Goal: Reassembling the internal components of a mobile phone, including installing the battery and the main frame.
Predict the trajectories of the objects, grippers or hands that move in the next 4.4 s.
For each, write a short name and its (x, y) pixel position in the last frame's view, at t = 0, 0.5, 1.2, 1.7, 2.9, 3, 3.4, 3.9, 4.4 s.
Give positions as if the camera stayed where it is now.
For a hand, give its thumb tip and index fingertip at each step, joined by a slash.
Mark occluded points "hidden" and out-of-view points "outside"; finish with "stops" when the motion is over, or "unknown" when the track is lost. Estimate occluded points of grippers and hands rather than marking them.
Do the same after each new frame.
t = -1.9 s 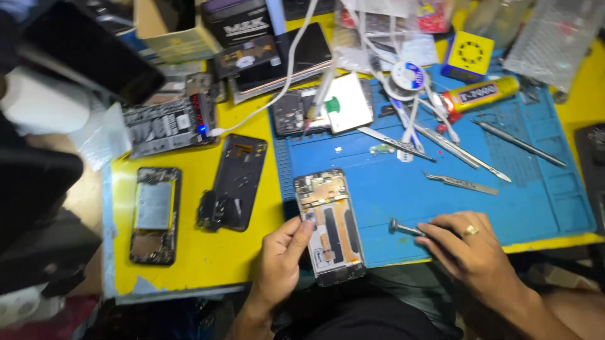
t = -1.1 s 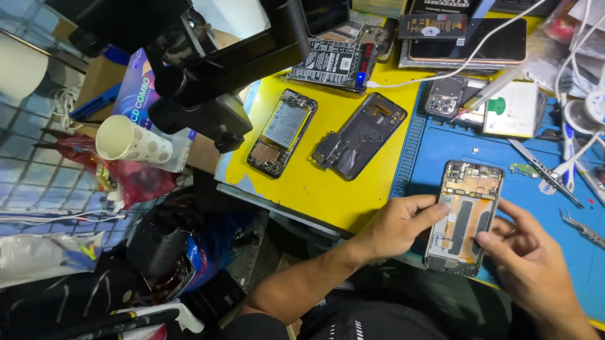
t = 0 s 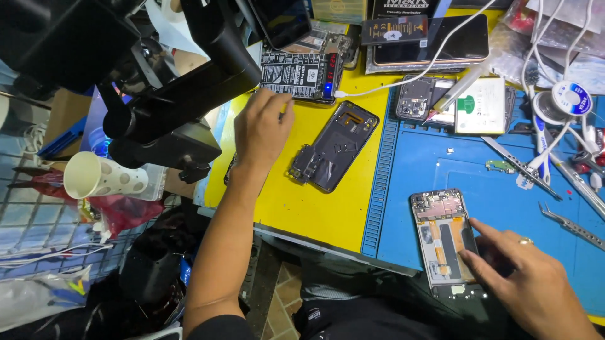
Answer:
white USB cable: (430, 66) (430, 66) (435, 62) (433, 63) (454, 64) (448, 66) (453, 65) (449, 70) (449, 70)
left hand: (293, 104)/(290, 95) (263, 101)/(263, 97) (258, 96)/(253, 96) (266, 100)/(261, 101) (261, 89)/(261, 91) (260, 90)/(260, 90) (260, 92)/(264, 93) (263, 92)/(261, 88) (250, 101)/(238, 81)
right hand: (469, 267)/(472, 219) (433, 197)/(437, 178) (340, 103)/(341, 89) (339, 104)/(339, 89) (333, 95)/(333, 79) (331, 99)/(330, 76) (335, 98)/(332, 77) (331, 99)/(330, 79) (339, 103)/(337, 84)

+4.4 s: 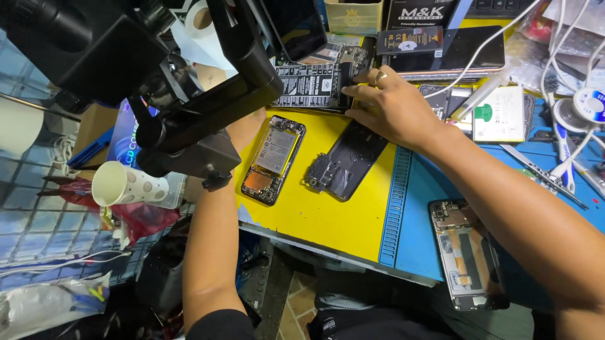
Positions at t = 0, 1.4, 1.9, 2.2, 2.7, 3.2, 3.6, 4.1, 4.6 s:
silver battery with green sticker: hidden (490, 173) (502, 197) (501, 206) (496, 189) (491, 172) (485, 177) (486, 185) (488, 174)
left hand: (263, 111)/(252, 93) (486, 161)/(492, 164) (479, 189)/(494, 189) (480, 191)/(495, 195) (485, 188)/(498, 182) (485, 177)/(479, 176) (498, 174)/(481, 188) (481, 186)/(470, 190) (479, 176)/(476, 182)
right hand: (350, 112)/(348, 94) (485, 184)/(487, 180) (497, 196)/(494, 188) (507, 194)/(496, 193) (489, 189)/(492, 185) (496, 177)/(499, 163) (537, 152)/(507, 141) (519, 171)/(519, 157) (499, 179)/(503, 163)

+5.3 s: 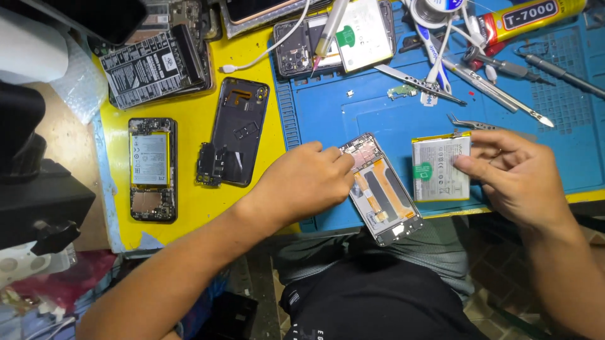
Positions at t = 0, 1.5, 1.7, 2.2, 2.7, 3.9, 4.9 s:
opened black smartphone: (379, 189) (371, 184) (371, 184) (373, 182) (376, 184) (401, 203) (376, 92)
silver battery with green sticker: (441, 168) (382, 197) (382, 196) (380, 196) (382, 192) (401, 218) (375, 110)
left hand: (334, 177)/(334, 186) (346, 177)/(331, 180) (349, 183)/(331, 178) (354, 184)/(337, 175) (393, 228)/(390, 224) (382, 209)/(389, 197) (373, 89)/(370, 98)
right hand: (461, 165)/(462, 138) (393, 194)/(385, 156) (393, 196)/(392, 173) (392, 192)/(394, 180) (421, 190)/(416, 175) (412, 231)/(433, 165) (391, 88)/(388, 63)

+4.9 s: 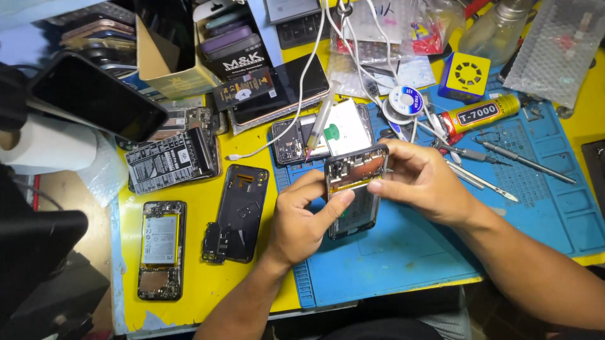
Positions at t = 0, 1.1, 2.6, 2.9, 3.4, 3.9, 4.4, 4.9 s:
opened black smartphone: (354, 191) (366, 198) (338, 169) (341, 209) (336, 194) stops
silver battery with green sticker: (354, 207) (363, 215) (350, 183) hidden hidden hidden hidden hidden
left hand: (351, 193)/(349, 197) (359, 208)/(359, 203) (336, 185)/(338, 180) (330, 214)/(350, 172) (355, 193)/(348, 182) (356, 193)/(348, 188) stops
right hand: (366, 187)/(362, 167) (375, 199)/(370, 195) (357, 184)/(352, 164) (354, 220)/(340, 223) (365, 205)/(360, 202) stops

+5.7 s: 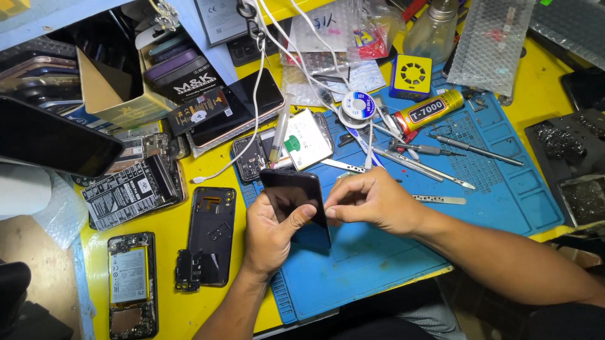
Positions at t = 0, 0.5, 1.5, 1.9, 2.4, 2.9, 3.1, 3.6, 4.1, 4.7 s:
opened black smartphone: (297, 208) (298, 206) (299, 189) (300, 188) (300, 189) (295, 185) (297, 202) (324, 213) (335, 204) (337, 202)
silver battery with green sticker: hidden hidden hidden hidden hidden hidden (300, 219) (325, 228) hidden hidden
left hand: (313, 203)/(304, 200) (313, 203)/(303, 197) (289, 185)/(295, 182) (287, 187)/(296, 180) (287, 188)/(297, 183) (319, 204)/(278, 173) (290, 206)/(296, 171) (311, 237)/(323, 188) (347, 242)/(324, 200) (355, 239)/(329, 197)
right hand: (325, 216)/(323, 212) (326, 216)/(322, 213) (328, 203)/(321, 179) (329, 205)/(321, 183) (327, 206)/(320, 184) (320, 210)/(317, 186) (321, 224)/(313, 203) (342, 196)/(339, 191) (335, 204)/(336, 193) (334, 202)/(335, 191)

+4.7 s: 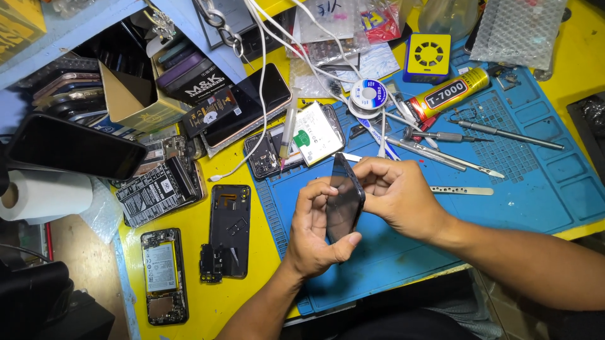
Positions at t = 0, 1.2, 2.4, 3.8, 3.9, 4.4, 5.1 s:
opened black smartphone: (344, 198) (344, 202) (329, 219) (281, 177) (284, 177) (266, 179) (249, 183)
white charging cable: (344, 57) (344, 57) (344, 57) (350, 69) (353, 58) (352, 90) (381, 100)
left hand: (363, 235)/(335, 194) (359, 228)/(333, 188) (306, 238)/(330, 195) (275, 181)/(267, 174) (272, 180)/(273, 160) (269, 184)/(267, 171) (256, 180)/(245, 166)
right hand: (341, 197)/(342, 186) (341, 188)/(344, 180) (343, 208)/(344, 196) (382, 154)/(374, 147) (385, 134)/(380, 129) (326, 210)/(315, 206) (312, 208)/(304, 208)

